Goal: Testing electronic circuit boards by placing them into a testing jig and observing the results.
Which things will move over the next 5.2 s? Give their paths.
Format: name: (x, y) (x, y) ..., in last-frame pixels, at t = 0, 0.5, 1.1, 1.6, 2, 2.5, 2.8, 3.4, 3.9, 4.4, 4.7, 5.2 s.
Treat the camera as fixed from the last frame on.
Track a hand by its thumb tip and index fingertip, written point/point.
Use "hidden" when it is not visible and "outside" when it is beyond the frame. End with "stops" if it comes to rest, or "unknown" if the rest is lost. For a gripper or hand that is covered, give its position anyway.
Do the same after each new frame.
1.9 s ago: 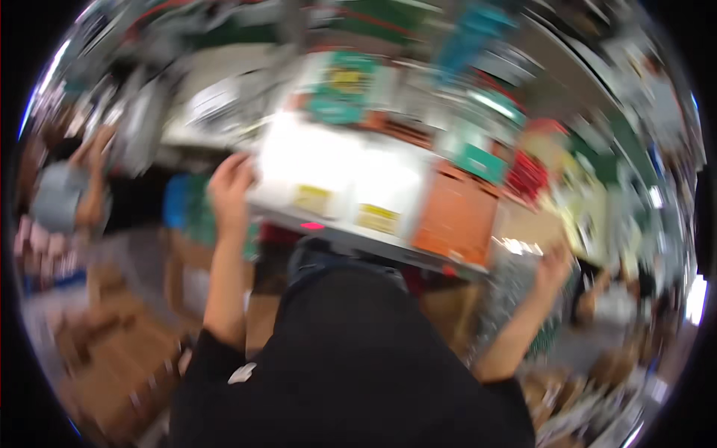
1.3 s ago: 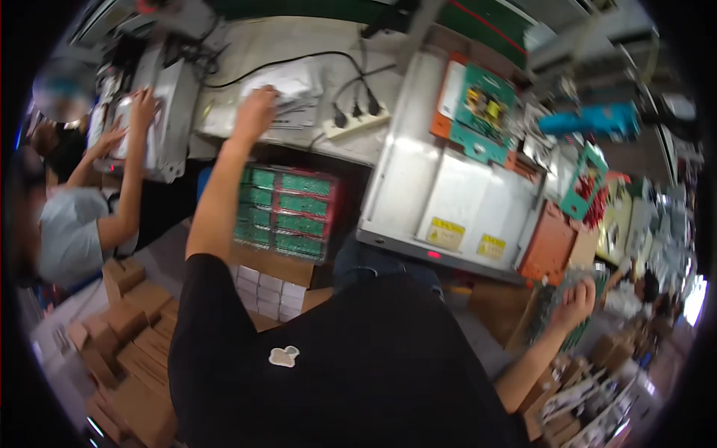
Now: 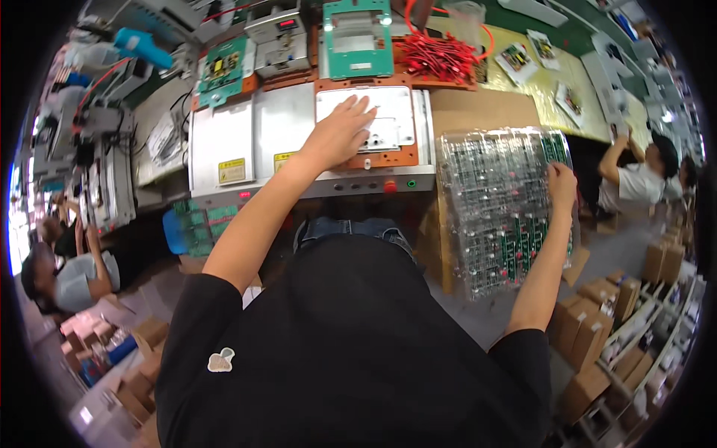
narrow green circuit board: (553, 152) (460, 131) (370, 121) (371, 134) (364, 135) stops
green hinged jig lid: (357, 39) (357, 39) (357, 39) (357, 39) (367, 30) (370, 108) (365, 118) (340, 10) stops
power board with yellow transformer: hidden hidden hidden hidden hidden hidden hidden hidden (204, 209) (193, 194) (170, 200) (201, 55)
left hand: (365, 133)/(375, 110) (391, 133)/(403, 97) (362, 116)/(364, 105) (364, 133)/(366, 118) (384, 163)/(379, 150) (384, 171)/(379, 162) (382, 164)/(377, 152) (342, 130)/(341, 117) (235, 204)/(220, 202) (205, 205)/(204, 203) (190, 209)/(196, 199) (385, 136)/(392, 137)
right hand: (552, 165)/(553, 162) (496, 135)/(489, 132) (404, 113)/(398, 99) (406, 127)/(404, 111) (392, 13)/outside (434, 117)/(424, 108) (416, 176)/(400, 162) (463, 138)/(453, 130) (365, 230)/(351, 233) (296, 218)/(282, 217) (230, 228)/(199, 208) (412, 176)/(392, 139)

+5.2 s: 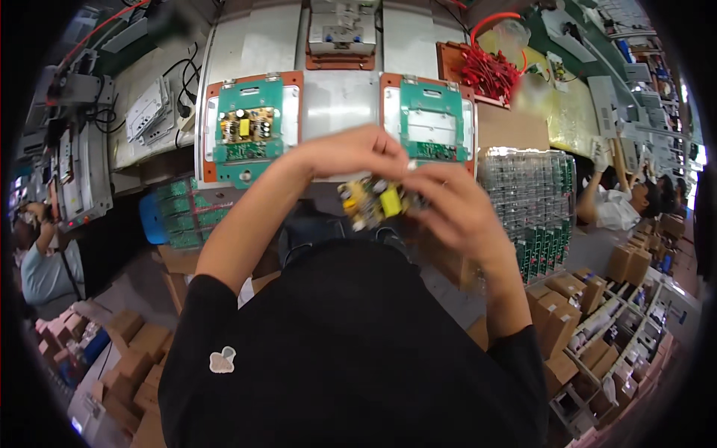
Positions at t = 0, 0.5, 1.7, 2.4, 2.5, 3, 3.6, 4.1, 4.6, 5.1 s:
power board with yellow transformer: (381, 202) (436, 127) (432, 50) stops
green hinged jig lid: (248, 129) (248, 129) (248, 129) (272, 110) (269, 112) (263, 34) stops
white housing with circuit boards: (248, 124) (248, 124) (248, 124) (248, 124) (248, 124) (248, 124) (252, 113) (326, 151) (351, 175) (337, 172)
left hand: (399, 168)/(402, 166) (392, 135)/(394, 113) (377, 169)/(367, 144) (292, 161)/(285, 143) (295, 152)/(292, 134) (245, 63)/(244, 49) (290, 187)/(291, 173) (318, 174)/(313, 141) (329, 200)/(314, 167) (322, 200)/(299, 170)
right hand: (419, 209)/(410, 178) (422, 132)/(426, 114) (464, 149)/(460, 140) (412, 163)/(406, 155) (400, 165)/(391, 159) (327, 81)/(326, 75) (321, 69)/(324, 67) (438, 98)/(436, 88) (449, 54)/(448, 49) (449, 54)/(455, 50)

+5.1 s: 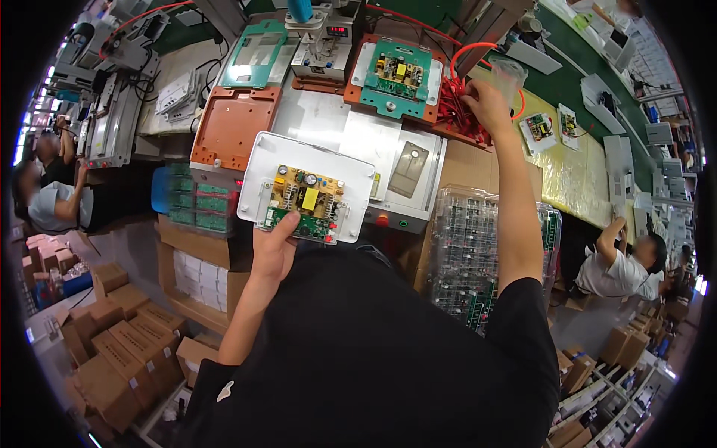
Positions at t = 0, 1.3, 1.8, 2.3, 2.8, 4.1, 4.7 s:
white housing with circuit boards: (306, 189) (309, 149) (296, 159) (302, 159) (305, 165) hidden hidden
short red wire lead: (463, 94) (393, 151) (373, 148) (379, 149) (375, 151) hidden hidden
white plastic housing: hidden (174, 91) (174, 91) (174, 91) (174, 91) (174, 91) (200, 95)
left hand: (294, 214)/(284, 183) (318, 188)/(306, 154) (331, 197)/(317, 170) (333, 202)/(323, 170) (336, 206)/(326, 173) (284, 167)/(291, 154) (200, 115)/(202, 102)
right hand: (464, 97)/(470, 94) (399, 157)/(395, 147) (388, 159)/(384, 153) (393, 164)/(388, 156) (392, 165)/(386, 160) (545, 173)/(538, 164) (392, 235)/(396, 221)

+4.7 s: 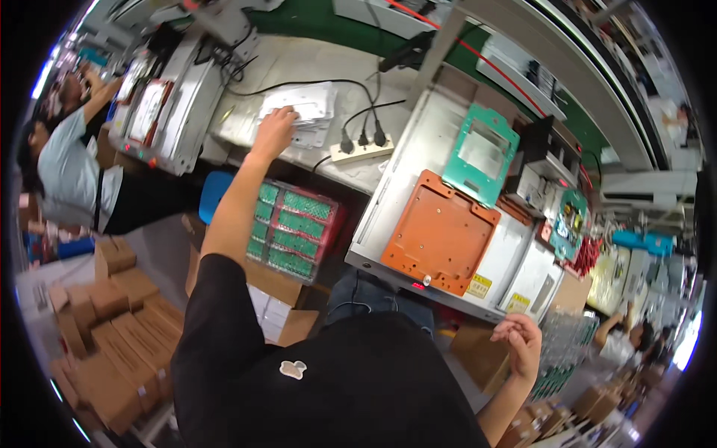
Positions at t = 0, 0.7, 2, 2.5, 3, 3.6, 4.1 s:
green hinged jig lid: (481, 153) (481, 153) (481, 153) (481, 153) (481, 153) (480, 127) (450, 220)
white plastic housing: (298, 104) (405, 214) (421, 207) (447, 222) stops
narrow green circuit board: hidden hidden (550, 315) (452, 241) (444, 251) (435, 242) (435, 242)
left hand: (284, 125)/(291, 111) (366, 228)/(393, 216) (412, 202)/(424, 186) (432, 214)/(438, 206) (416, 223)/(425, 214) (436, 245)/(430, 239) (429, 227)/(417, 221)
right hand: (511, 331)/(507, 315) (495, 349)/(498, 331) (552, 303)/(552, 291) (461, 221)/(459, 213) (449, 234)/(451, 225) (497, 91)/(501, 77) (471, 216)/(465, 211)

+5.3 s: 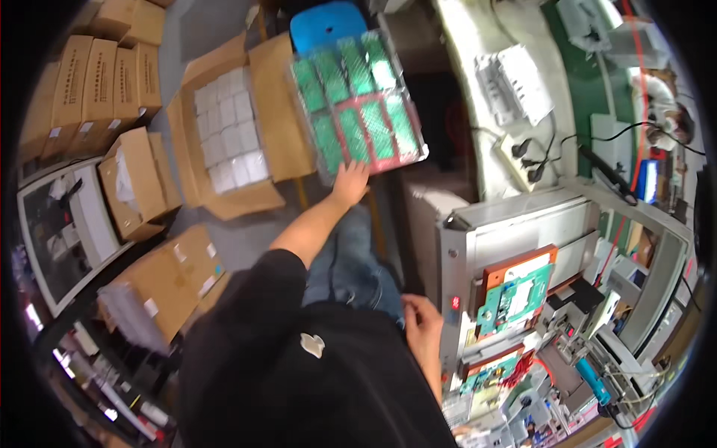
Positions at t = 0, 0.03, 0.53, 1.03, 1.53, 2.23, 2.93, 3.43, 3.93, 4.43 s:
clear plastic tray: (357, 105) (356, 104) (344, 59) (83, 312) (120, 292) (101, 322) hidden hidden hidden hidden
power board with yellow transformer: hidden hidden (273, 235) (273, 235) (273, 235) (273, 235) (245, 209) (315, 446) (402, 387) (409, 367)
left hand: (364, 176)/(367, 168) (364, 174)/(366, 164) (344, 69)/(343, 64) (141, 258)/(136, 255) (171, 290)/(160, 289) (275, 195)/(275, 184) (259, 191)/(262, 178) (314, 229)/(326, 236) (398, 259)/(406, 248) (364, 253)/(385, 251)
right hand: (409, 306)/(406, 299) (407, 306)/(404, 299) (384, 306)/(380, 298) (352, 233)/(344, 225) (310, 269)/(298, 258) (334, 299)/(335, 287) (314, 372)/(317, 359) (321, 327)/(329, 316) (357, 304)/(382, 301) (370, 273)/(393, 270)

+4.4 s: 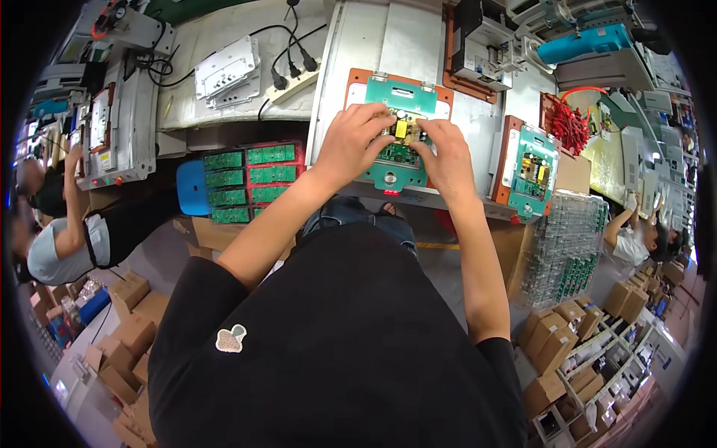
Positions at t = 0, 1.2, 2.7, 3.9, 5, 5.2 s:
white plastic housing: (533, 168) (533, 168) (547, 154) (480, 139) (512, 169) (496, 151)
narrow green circuit board: (529, 188) (529, 188) (544, 188) (466, 178) (494, 213) (474, 193)
green hinged jig lid: (532, 174) (502, 149) (542, 80) stops
power board with yellow transformer: (536, 169) (536, 169) (557, 170) (487, 149) (529, 184) (506, 169)
power board with yellow transformer: (401, 130) (407, 38) stops
short red wire lead: hidden hidden hidden (581, 63) (511, 143) (493, 142)
left hand: (388, 140)/(391, 120) (273, 142)/(265, 120) (431, 193)/(415, 153) (442, 154)/(430, 120) (481, 191)/(481, 163) (462, 177)/(457, 146)
right hand: (416, 144)/(420, 121) (487, 184)/(499, 195) (516, 103)/(513, 95) (583, 68)/(574, 61) (514, 152)/(520, 143) (501, 152)/(502, 142)

